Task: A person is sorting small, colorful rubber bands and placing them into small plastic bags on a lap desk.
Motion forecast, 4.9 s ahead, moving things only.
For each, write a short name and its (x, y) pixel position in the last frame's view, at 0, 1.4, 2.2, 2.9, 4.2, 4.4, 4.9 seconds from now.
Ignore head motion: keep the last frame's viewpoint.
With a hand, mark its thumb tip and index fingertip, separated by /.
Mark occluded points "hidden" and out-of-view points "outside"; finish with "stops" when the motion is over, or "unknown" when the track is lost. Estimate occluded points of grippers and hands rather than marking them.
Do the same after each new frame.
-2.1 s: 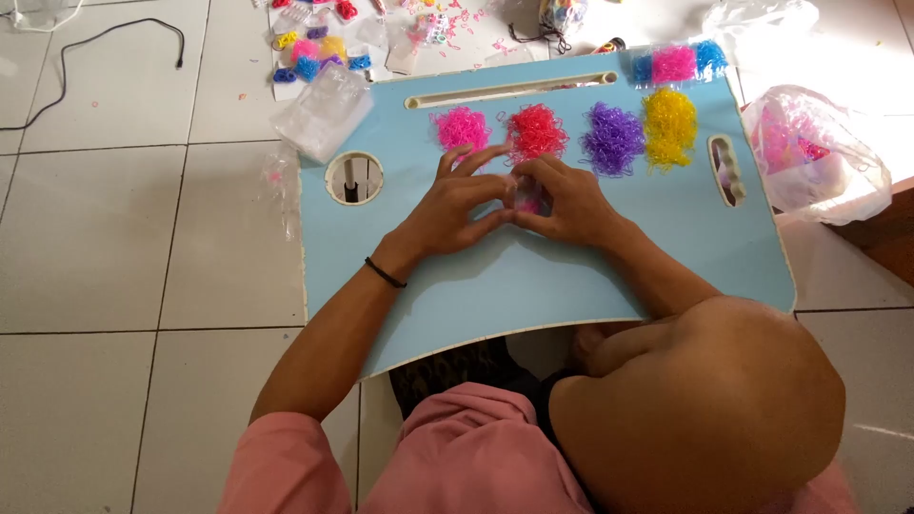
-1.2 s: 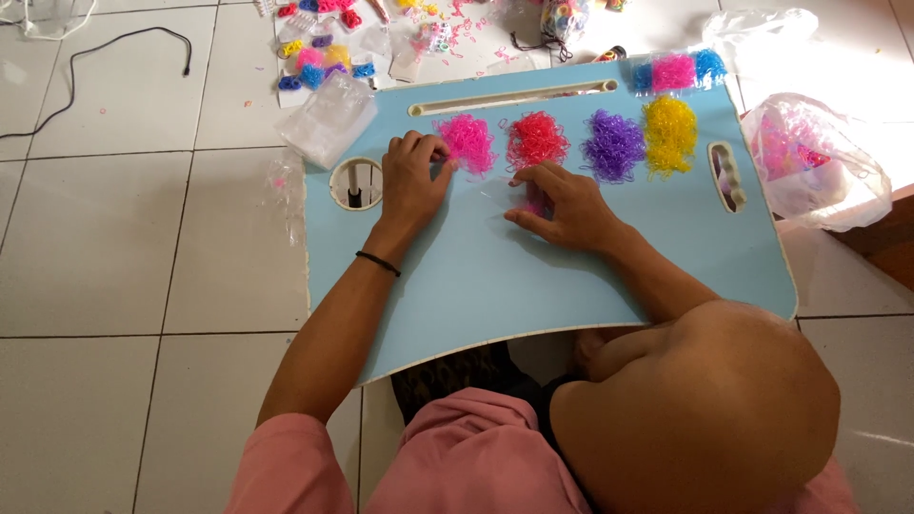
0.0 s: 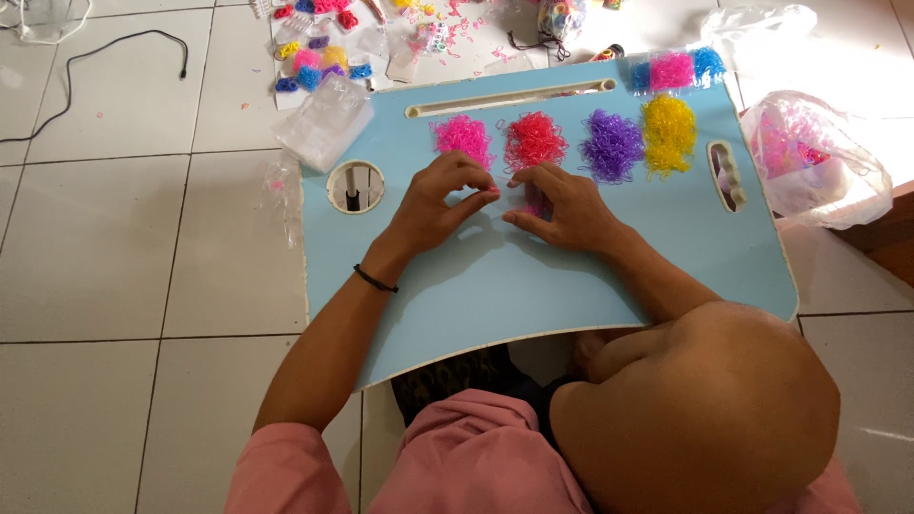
pinch of pink rubber bands: hidden hidden (444, 158) (496, 192) hidden hidden hidden
left hand: (495, 193)/(496, 189) (442, 143)/(439, 134) (447, 161)/(440, 158) (492, 191)/(497, 189) (457, 190)/(450, 174) (457, 193)/(452, 189) (467, 184)/(466, 182)

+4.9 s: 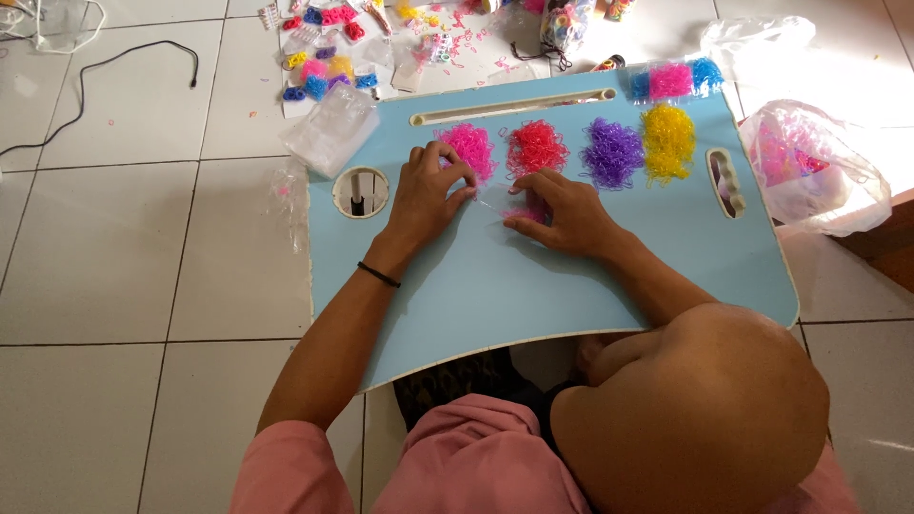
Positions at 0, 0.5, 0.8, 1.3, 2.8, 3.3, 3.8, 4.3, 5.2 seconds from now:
left hand: (471, 188)/(469, 187) (471, 174)/(471, 175) (488, 186)/(482, 179) (500, 198)/(505, 197) (490, 192)/(491, 189) (503, 204)/(509, 202) (490, 185)/(492, 176) (444, 170)/(436, 161) (459, 168)/(460, 166)

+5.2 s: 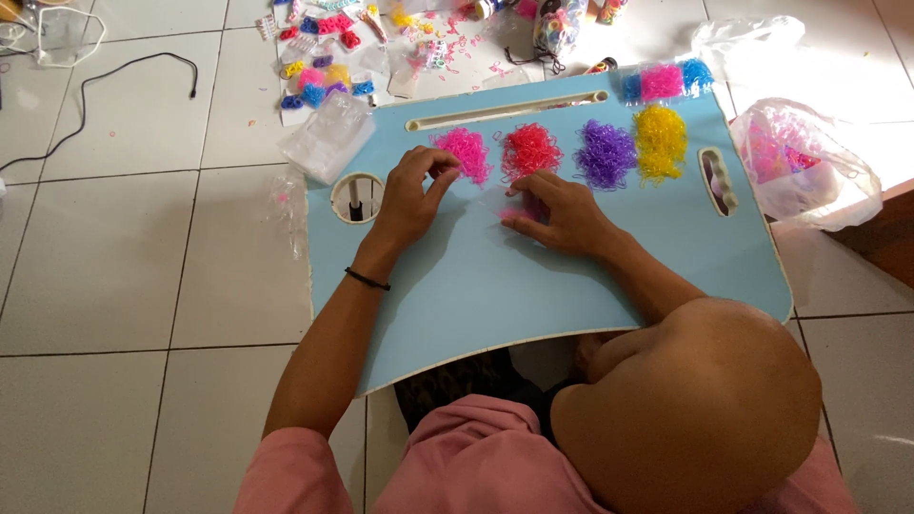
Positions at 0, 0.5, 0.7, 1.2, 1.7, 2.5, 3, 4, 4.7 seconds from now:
left hand: (457, 170)/(457, 167) (495, 194)/(494, 193) (496, 194)/(501, 189) (497, 197)/(501, 192) (483, 177)/(483, 178) (459, 174)/(448, 170) (443, 166)/(444, 169) (483, 182)/(478, 190) (479, 177)/(459, 196)

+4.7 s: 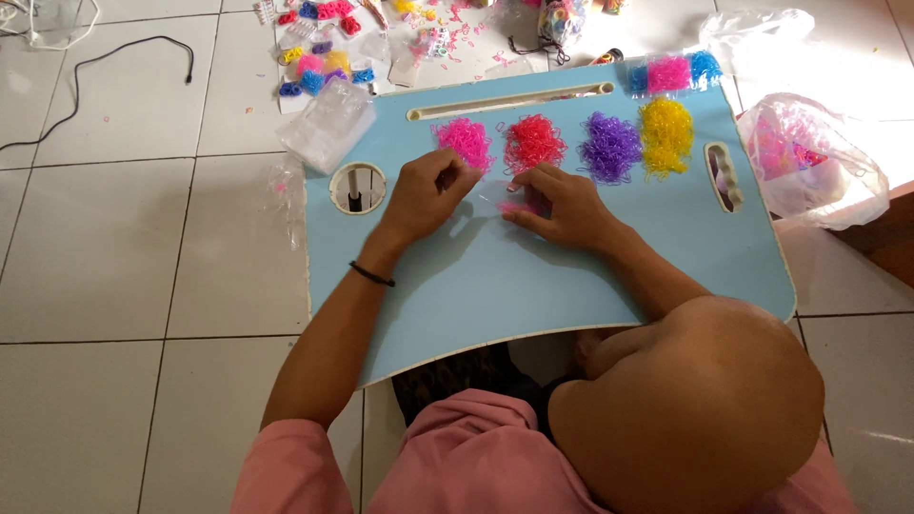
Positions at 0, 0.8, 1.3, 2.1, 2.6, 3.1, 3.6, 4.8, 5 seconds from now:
small clear plastic bag with pink rubber bands: (523, 201) (524, 204) (555, 185) (529, 202) (528, 201) (526, 202) (553, 188) (528, 208) (530, 205)
left hand: (479, 169)/(459, 189) (492, 193)/(487, 187) (442, 140)/(446, 139) (450, 165)/(446, 168) (472, 171)/(468, 175) (495, 191)/(492, 190) (447, 166)/(445, 166) (469, 162)/(475, 159) (452, 159)/(448, 160)
right hand: (508, 211)/(513, 186) (506, 214)/(511, 188) (559, 164)/(531, 159) (508, 216)/(514, 181) (508, 214)/(514, 182) (506, 215)/(512, 183) (537, 198)/(537, 189) (511, 222)/(513, 185) (516, 218)/(514, 183)

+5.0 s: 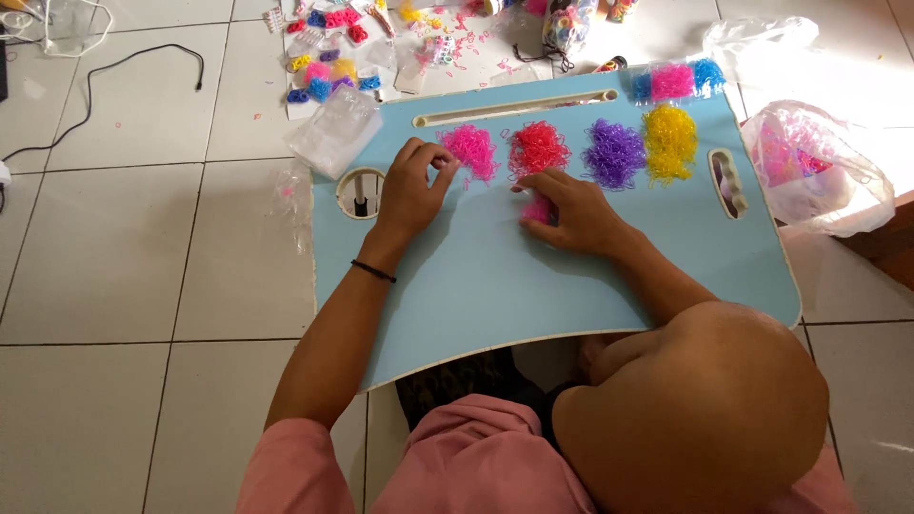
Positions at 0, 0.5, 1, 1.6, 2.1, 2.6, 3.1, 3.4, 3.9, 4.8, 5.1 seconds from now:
small clear plastic bag with pink rubber bands: (534, 208) (533, 207) (532, 207) (521, 212) (516, 214) (533, 209) (528, 207) (520, 201) (522, 187) stops
left hand: (456, 162)/(453, 163) (462, 179)/(457, 184) (500, 184)/(506, 187) (516, 226)/(507, 205) (511, 211)/(486, 149) (515, 221)/(510, 218) (520, 216)/(513, 207) (512, 214)/(508, 216) (536, 198)/(523, 186) (526, 203)/(519, 191) (527, 209)/(519, 192)
right hand: (520, 221)/(518, 186) (523, 220)/(517, 187) (521, 216)/(516, 185) (510, 235)/(505, 207) (528, 221)/(505, 213) (530, 234)/(527, 214) (532, 232)/(534, 226) (528, 222)/(527, 223) (530, 205)/(533, 200) (533, 211)/(531, 194) (536, 201)/(532, 183)

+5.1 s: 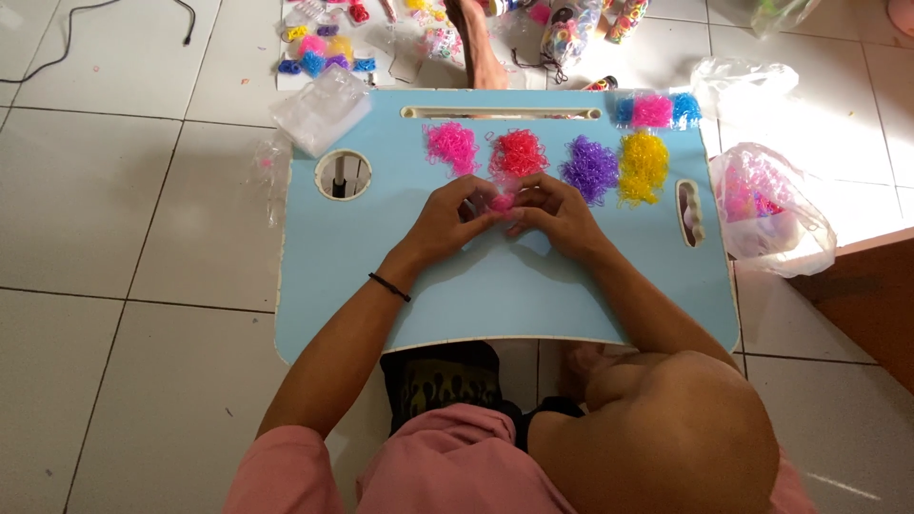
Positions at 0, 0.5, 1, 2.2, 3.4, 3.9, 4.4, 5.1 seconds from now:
small clear plastic bag with pink rubber bands: (501, 198) (498, 204) (506, 199) (509, 201) (532, 222) (537, 218) stops
left hand: (502, 219)/(497, 201) (497, 217)/(494, 201) (498, 208)/(494, 205) (499, 201)/(496, 197) (530, 236)/(528, 208) (457, 160)/(442, 154) (461, 166)/(443, 162) (435, 154)/(435, 154)
right hand: (512, 212)/(511, 194) (514, 203)/(512, 201) (511, 220)/(514, 210) (517, 215)/(516, 204) (515, 245)/(510, 177) (523, 237)/(515, 174) stops

